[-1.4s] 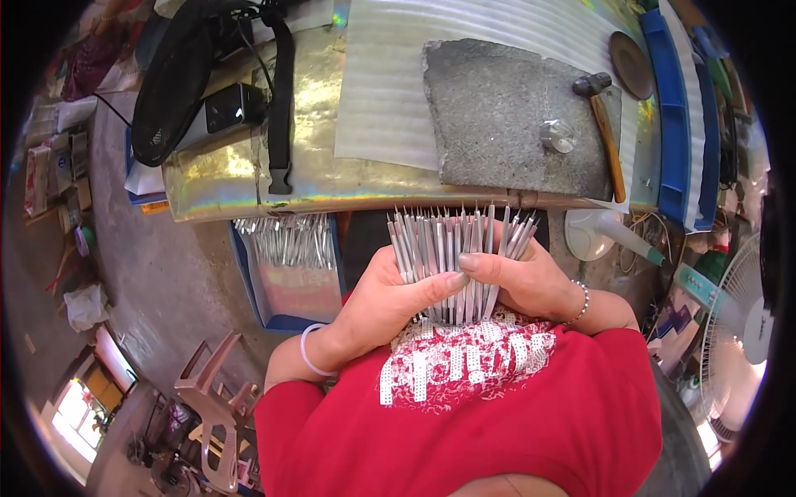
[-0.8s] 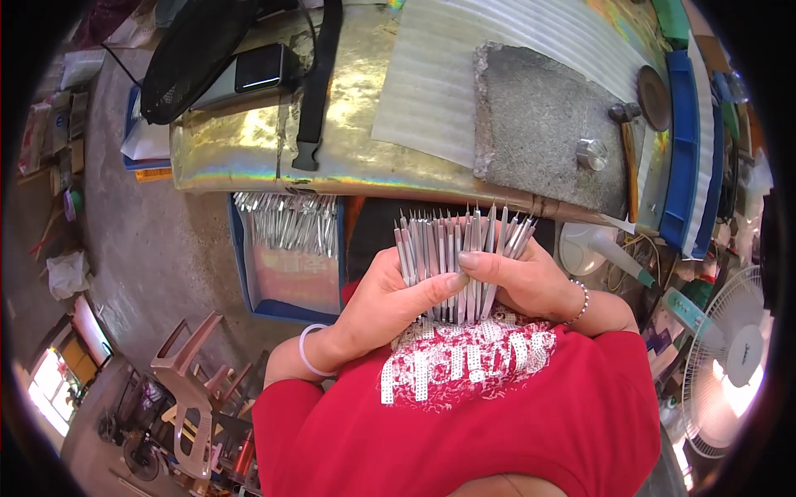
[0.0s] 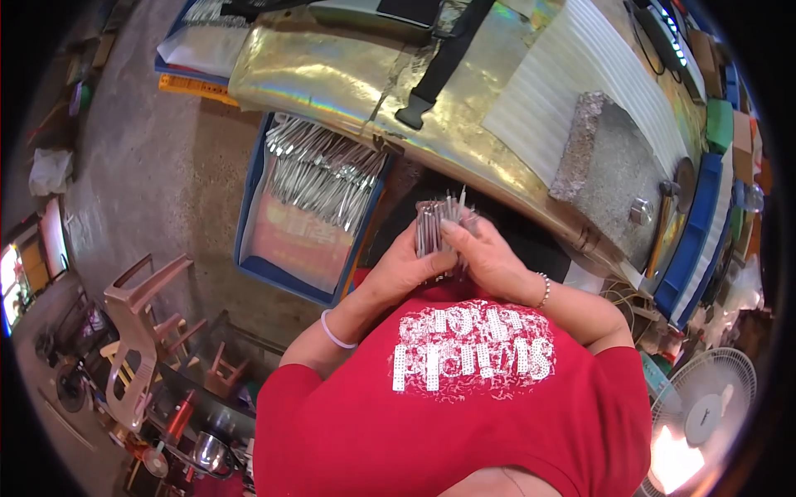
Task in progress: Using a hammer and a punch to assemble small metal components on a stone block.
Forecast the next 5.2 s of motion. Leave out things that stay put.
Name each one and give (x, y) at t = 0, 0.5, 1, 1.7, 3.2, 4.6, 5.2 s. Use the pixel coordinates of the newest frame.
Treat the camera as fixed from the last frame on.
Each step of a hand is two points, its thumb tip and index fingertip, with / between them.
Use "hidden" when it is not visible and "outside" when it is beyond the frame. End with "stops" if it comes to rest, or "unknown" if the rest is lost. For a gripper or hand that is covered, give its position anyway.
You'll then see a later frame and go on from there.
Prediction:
bundle of silver metal rods: (442, 230) (416, 251) (351, 231) (296, 183) hidden hidden hidden
left hand: (455, 252)/(455, 220) (443, 273)/(437, 250) (375, 233)/(359, 224) (311, 192)/(308, 188) (280, 217)/(276, 211) (332, 190)/(326, 189) (327, 193)/(322, 188)
right hand: (444, 227)/(426, 216) (441, 241)/(409, 227) (367, 208)/(346, 223) (368, 224)/(364, 229) (369, 219)/(365, 223) (367, 219)/(365, 222) (354, 224)/(354, 230)

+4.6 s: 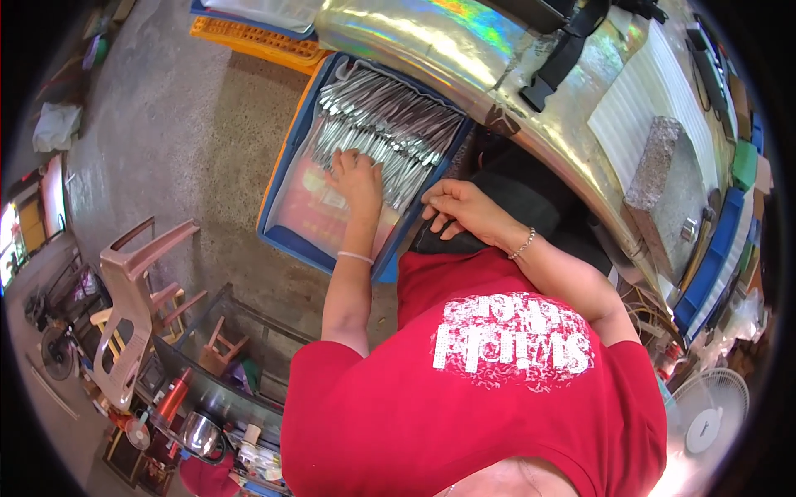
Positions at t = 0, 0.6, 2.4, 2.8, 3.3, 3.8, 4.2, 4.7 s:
left hand: (380, 166)/(373, 164) (380, 167)/(374, 161) (652, 268)/(657, 277) (654, 279)/(658, 288) (645, 279)/(649, 290) (606, 285)/(603, 296) (613, 287)/(606, 296) (578, 259)/(556, 285)
right hand: (431, 200)/(425, 203) (413, 203)/(410, 211) (656, 306)/(668, 296) (650, 319)/(663, 311) (639, 315)/(650, 308) (660, 316)/(666, 314) (662, 254)/(671, 250) (650, 318)/(656, 312)

